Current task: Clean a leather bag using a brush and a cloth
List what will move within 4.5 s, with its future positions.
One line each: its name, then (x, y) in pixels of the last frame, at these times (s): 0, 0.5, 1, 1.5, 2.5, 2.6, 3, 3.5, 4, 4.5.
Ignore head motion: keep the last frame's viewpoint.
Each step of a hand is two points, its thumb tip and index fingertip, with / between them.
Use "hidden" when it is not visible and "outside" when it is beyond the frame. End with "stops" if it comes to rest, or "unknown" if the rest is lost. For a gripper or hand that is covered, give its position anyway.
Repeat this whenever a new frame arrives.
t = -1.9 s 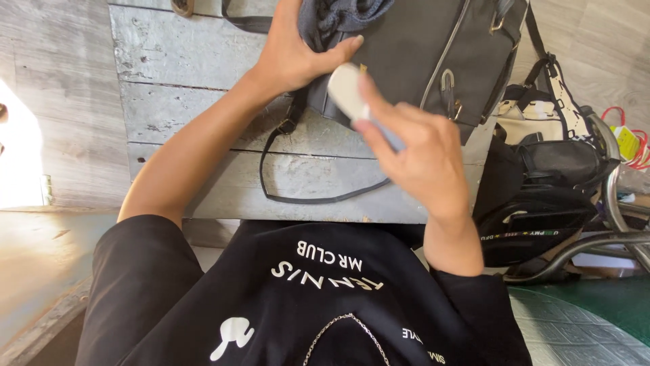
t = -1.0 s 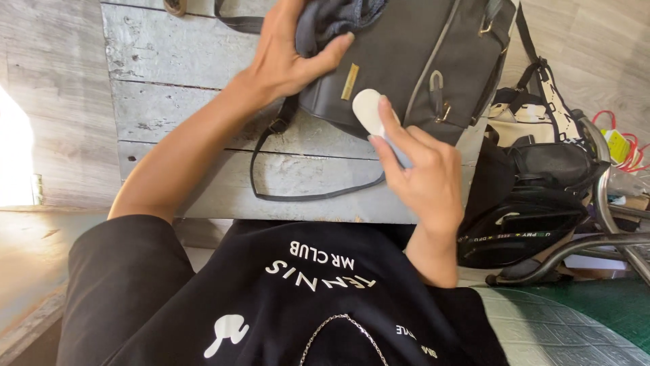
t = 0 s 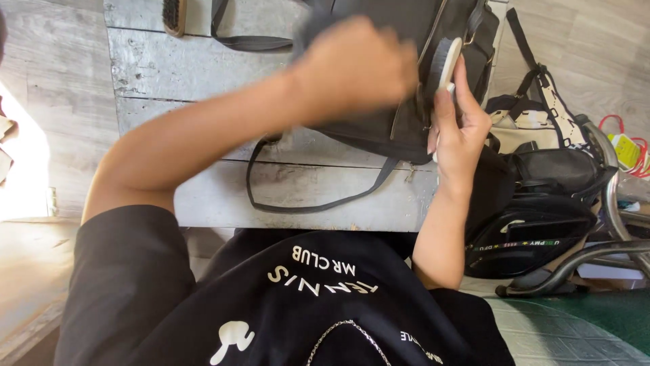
white brush with grey handle: (445, 83) (431, 76) (400, 58) (446, 75) (364, 79) (403, 7) (468, 33) (469, 30) (362, 43) (460, 12)
dark blue-grey cloth: (315, 28) (315, 18) (296, 19) outside outside outside (293, 37) (334, 61) outside (361, 46)
left hand: (396, 78)/(390, 85) (321, 23)/(316, 10) (306, 21)/(303, 10) (345, 58)/(361, 47) outside outside (354, 91)/(364, 78) (345, 74)/(344, 57) (305, 3)/outside (359, 48)/(383, 18)
right hand: (441, 90)/(458, 58) (406, 104)/(430, 70) (381, 101)/(387, 62) (443, 85)/(460, 50) (367, 93)/(356, 63) (382, 52)/(387, 17) (458, 43)/(488, 2) (453, 41)/outside (363, 62)/(355, 21) (451, 23)/outside

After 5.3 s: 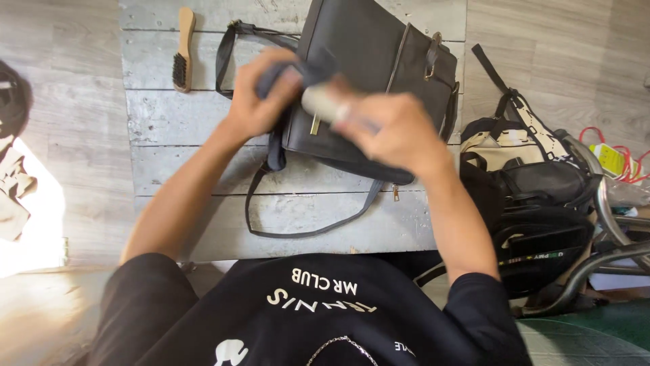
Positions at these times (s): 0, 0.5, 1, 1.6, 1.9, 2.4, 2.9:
dark leather bag: (371, 89) (366, 86) (370, 84) (363, 85) (363, 80) (369, 78) (363, 74)
white brush with grey handle: (338, 110) (346, 40) (426, 73) (390, 68) (311, 88) (331, 112) (415, 88)
dark blue-grey cloth: (284, 77) (267, 64) (357, 28) (284, 62) (263, 60) (275, 47) (335, 39)
left hand: (297, 85)/(300, 76) (274, 54)/(273, 55) (349, 70)/(348, 41) (309, 71)/(304, 71) (271, 48)/(275, 51) (289, 43)/(287, 39) (330, 73)/(331, 56)
right hand: (350, 114)/(344, 80) (334, 81)/(335, 32) (420, 84)/(439, 52) (381, 92)/(392, 64) (320, 83)/(309, 58) (341, 125)/(325, 96) (410, 100)/(420, 67)

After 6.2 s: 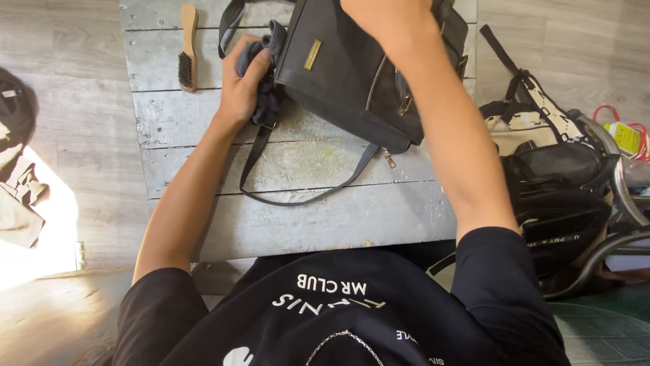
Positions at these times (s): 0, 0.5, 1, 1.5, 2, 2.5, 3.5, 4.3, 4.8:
dark leather bag: (368, 56) (373, 54) (374, 55) (393, 67) (388, 66) (393, 66) (393, 63) (393, 72) (396, 64)
white brush with grey handle: hidden (414, 43) (419, 42) (406, 33) (389, 36) (454, 16) (367, 76) (452, 45) (353, 122)
dark blue-grey cloth: (262, 63) (273, 60) (284, 57) (295, 54) (293, 53) (293, 55) (292, 60) (304, 49) (291, 68)
right hand: (298, 38)/(294, 11) (406, 55)/(427, 20) (412, 56)/(432, 21) (389, 65)/(394, 42) (386, 60)/(389, 34) (448, 26)/outside (370, 90)/(361, 59) (446, 56)/(467, 23) (358, 133)/(351, 103)

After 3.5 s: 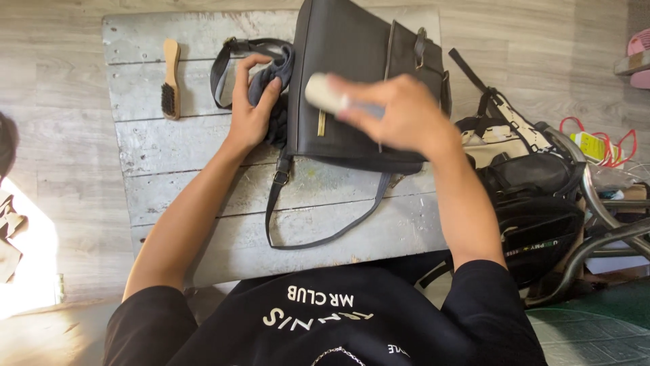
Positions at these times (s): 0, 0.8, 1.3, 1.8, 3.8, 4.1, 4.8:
white brush with grey handle: (341, 100) (418, 69) (331, 143) (332, 121) (416, 83) (411, 89) (403, 88)
dark blue-grey cloth: (270, 86) (281, 76) (269, 94) (269, 98) (304, 95) hidden hidden
left hand: (276, 82)/(271, 70) (330, 114)/(338, 102) (279, 86)/(275, 81) (277, 93)/(273, 85) (314, 99)/(312, 84) unknown
right hand: (345, 112)/(335, 84) (412, 79)/(429, 49) (336, 153)/(327, 125) (334, 138)/(325, 117) (409, 98)/(421, 68) (407, 100)/(420, 72) (396, 102)/(408, 71)

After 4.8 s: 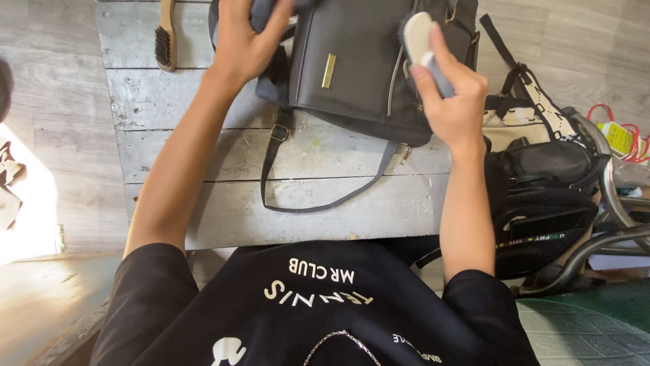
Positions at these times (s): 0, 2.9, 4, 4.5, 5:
dark leather bag: hidden (374, 36) hidden (355, 74) (364, 76)
white brush with grey handle: (425, 53) outside hidden outside (311, 56)
dark blue-grey cloth: hidden (263, 33) hidden hidden (271, 17)
right hand: (414, 70)/(433, 32) outside unknown

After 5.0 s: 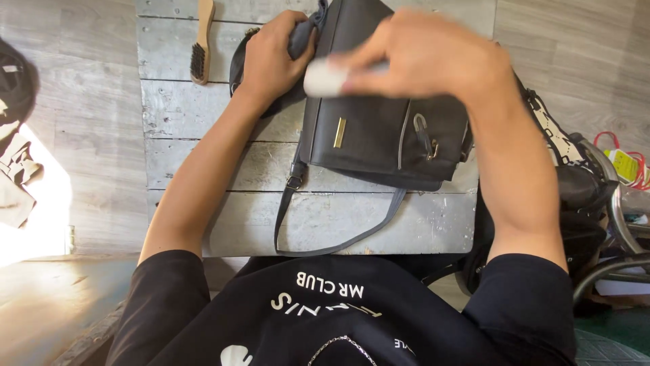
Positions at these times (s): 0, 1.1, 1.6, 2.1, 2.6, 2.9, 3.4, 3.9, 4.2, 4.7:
white brush with grey handle: (343, 77) (424, 17) (424, 16) (426, 17) (358, 25) (344, 77) (364, 72) (455, 66) (453, 65) (375, 123)
dark blue-grey cloth: (302, 39) (341, 4) (321, 23) (303, 39) (288, 54) (284, 56) (287, 52) (351, 31) (329, 61) (284, 101)
left hand: (308, 45)/(305, 22) (359, 30)/(356, 10) unknown
right hand: (345, 65)/(342, 53) (415, 32)/outside (416, 30)/outside (418, 30)/outside (365, 50)/(357, 37) (356, 89)/(349, 69) (363, 104)/(354, 68) (449, 82)/(467, 45) (451, 84)/(459, 48) (381, 132)/(375, 97)

